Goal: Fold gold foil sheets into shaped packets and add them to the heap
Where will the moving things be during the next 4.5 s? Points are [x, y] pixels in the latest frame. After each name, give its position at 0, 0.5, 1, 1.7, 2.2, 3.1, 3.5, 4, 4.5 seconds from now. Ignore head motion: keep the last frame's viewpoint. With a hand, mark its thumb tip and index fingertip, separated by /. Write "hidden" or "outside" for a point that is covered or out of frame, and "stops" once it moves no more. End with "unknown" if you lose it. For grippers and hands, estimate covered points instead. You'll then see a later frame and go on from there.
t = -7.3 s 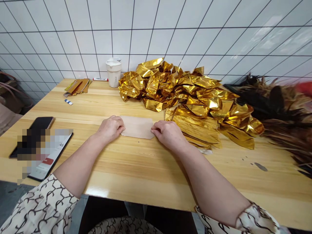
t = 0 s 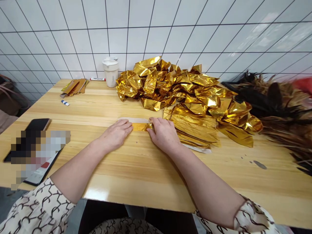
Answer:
left hand: [128, 131]/[133, 131] [133, 139]/[136, 129] [130, 143]/[128, 128] [131, 137]/[132, 132] [132, 139]/[134, 131] [132, 135]/[130, 131] [134, 134]/[128, 128] [132, 133]/[131, 127] [130, 134]/[133, 128]
right hand: [149, 127]/[148, 119] [127, 145]/[129, 126] [133, 143]/[137, 125] [137, 139]/[144, 124] [132, 143]/[132, 128] [139, 139]/[141, 134] [131, 148]/[133, 146] [131, 151]/[129, 144] [137, 140]/[131, 132]

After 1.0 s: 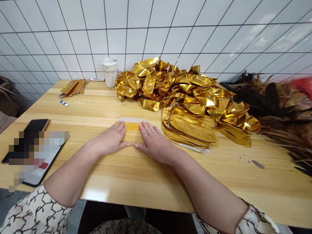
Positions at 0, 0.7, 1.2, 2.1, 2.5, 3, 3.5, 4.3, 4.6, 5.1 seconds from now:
gold foil sheet with beige paper backing: [133, 125] [134, 125] [134, 124] [133, 123] [134, 125] [135, 126] [134, 130] [138, 132] [137, 134] [133, 131]
left hand: [129, 143]/[127, 128] [130, 137]/[131, 133] [131, 139]/[133, 131] [131, 136]/[129, 131] [133, 134]/[127, 128] [131, 133]/[130, 127] [129, 134]/[132, 128] [135, 139]/[134, 144] [132, 137]/[138, 135] [130, 133]/[129, 133]
right hand: [132, 143]/[136, 126] [136, 140]/[143, 125] [131, 143]/[131, 128] [138, 139]/[140, 134] [130, 148]/[132, 146] [130, 152]/[128, 144] [136, 140]/[130, 132] [138, 135]/[135, 132] [141, 136]/[133, 129] [145, 144]/[132, 143]

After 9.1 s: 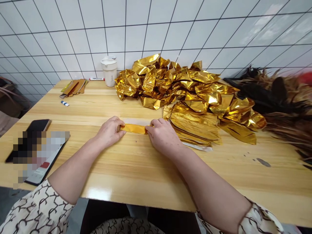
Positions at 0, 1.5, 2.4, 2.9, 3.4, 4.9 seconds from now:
left hand: [123, 132]/[125, 128] [121, 127]/[126, 130] [125, 129]/[126, 126] [125, 127]/[124, 123] [120, 125]/[125, 126] [128, 132]/[129, 133]
right hand: [148, 130]/[147, 132] [143, 133]/[145, 133] [130, 151]/[127, 132] [129, 153]/[128, 134] [129, 153]/[128, 134] [144, 130]/[140, 126]

